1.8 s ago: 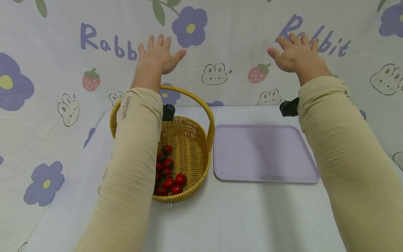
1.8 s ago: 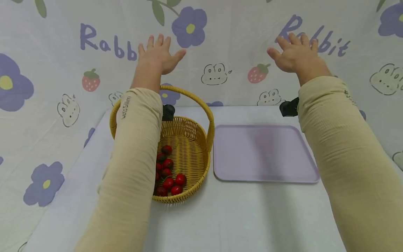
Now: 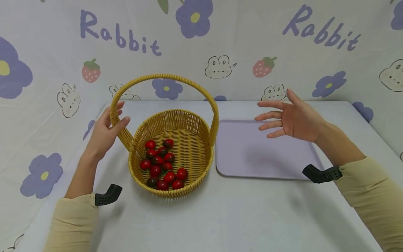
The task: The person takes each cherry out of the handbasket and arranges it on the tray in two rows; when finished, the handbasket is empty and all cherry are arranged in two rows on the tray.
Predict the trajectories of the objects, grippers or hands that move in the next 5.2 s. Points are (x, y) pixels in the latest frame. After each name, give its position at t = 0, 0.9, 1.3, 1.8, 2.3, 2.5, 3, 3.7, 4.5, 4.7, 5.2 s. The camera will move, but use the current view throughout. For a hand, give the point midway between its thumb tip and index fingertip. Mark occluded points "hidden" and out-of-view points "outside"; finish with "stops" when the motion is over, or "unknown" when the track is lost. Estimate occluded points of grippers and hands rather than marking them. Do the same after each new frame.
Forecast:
red cherry with stem: (182, 174) (182, 174) (182, 174) (182, 174) (181, 175) (181, 174) (180, 162) (202, 154) (235, 123) (236, 124) (232, 133)

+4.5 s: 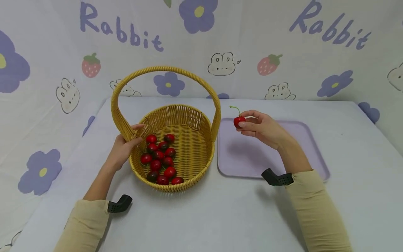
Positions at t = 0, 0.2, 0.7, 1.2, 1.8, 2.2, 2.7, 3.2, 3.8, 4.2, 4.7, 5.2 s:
red cherry with stem: (239, 122) (239, 123) (236, 133) stops
right hand: (240, 122) (239, 122) (236, 130) (233, 131) (236, 127) (243, 125) (249, 122) (241, 123) (201, 140) (183, 151) (177, 166) (179, 175)

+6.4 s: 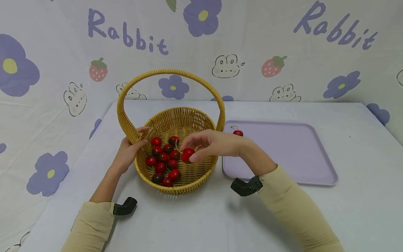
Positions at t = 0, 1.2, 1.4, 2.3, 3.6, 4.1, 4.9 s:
red cherry with stem: (188, 155) (242, 114) (244, 112) (250, 123) (248, 135) stops
right hand: (192, 153) (243, 114) (245, 113) (250, 123) (247, 132) (248, 132) (256, 125)

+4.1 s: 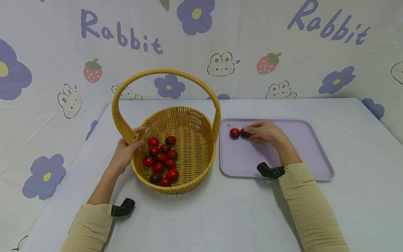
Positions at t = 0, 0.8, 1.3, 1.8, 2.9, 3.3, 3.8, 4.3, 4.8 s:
right hand: (245, 129) (252, 123) (264, 100) (263, 95) (184, 141) (174, 153) (175, 160) (174, 167) (174, 167)

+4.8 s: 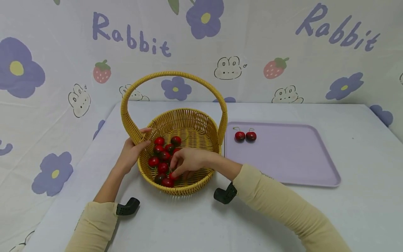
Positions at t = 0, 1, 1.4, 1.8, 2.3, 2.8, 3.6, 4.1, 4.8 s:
red cherry with stem: (174, 176) (179, 165) (191, 154) (208, 145) (240, 127) (259, 124) (261, 137) stops
right hand: (179, 168) (184, 160) (195, 150) (210, 143) (240, 126) (256, 121) (259, 134) (257, 134) (263, 131)

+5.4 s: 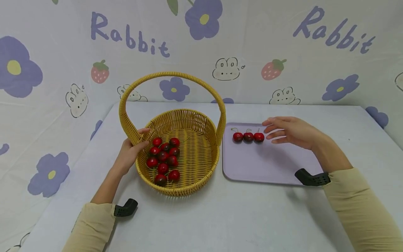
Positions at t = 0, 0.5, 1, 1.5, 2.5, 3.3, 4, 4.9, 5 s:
dark red cherry with stem: (173, 161) (173, 161) (173, 161) (173, 161) (173, 161) (173, 161) (173, 162) (177, 148) (181, 147)
right hand: (263, 124) (247, 130) (219, 138) (196, 142) (181, 145) (175, 154) (176, 160) (182, 146) (185, 146)

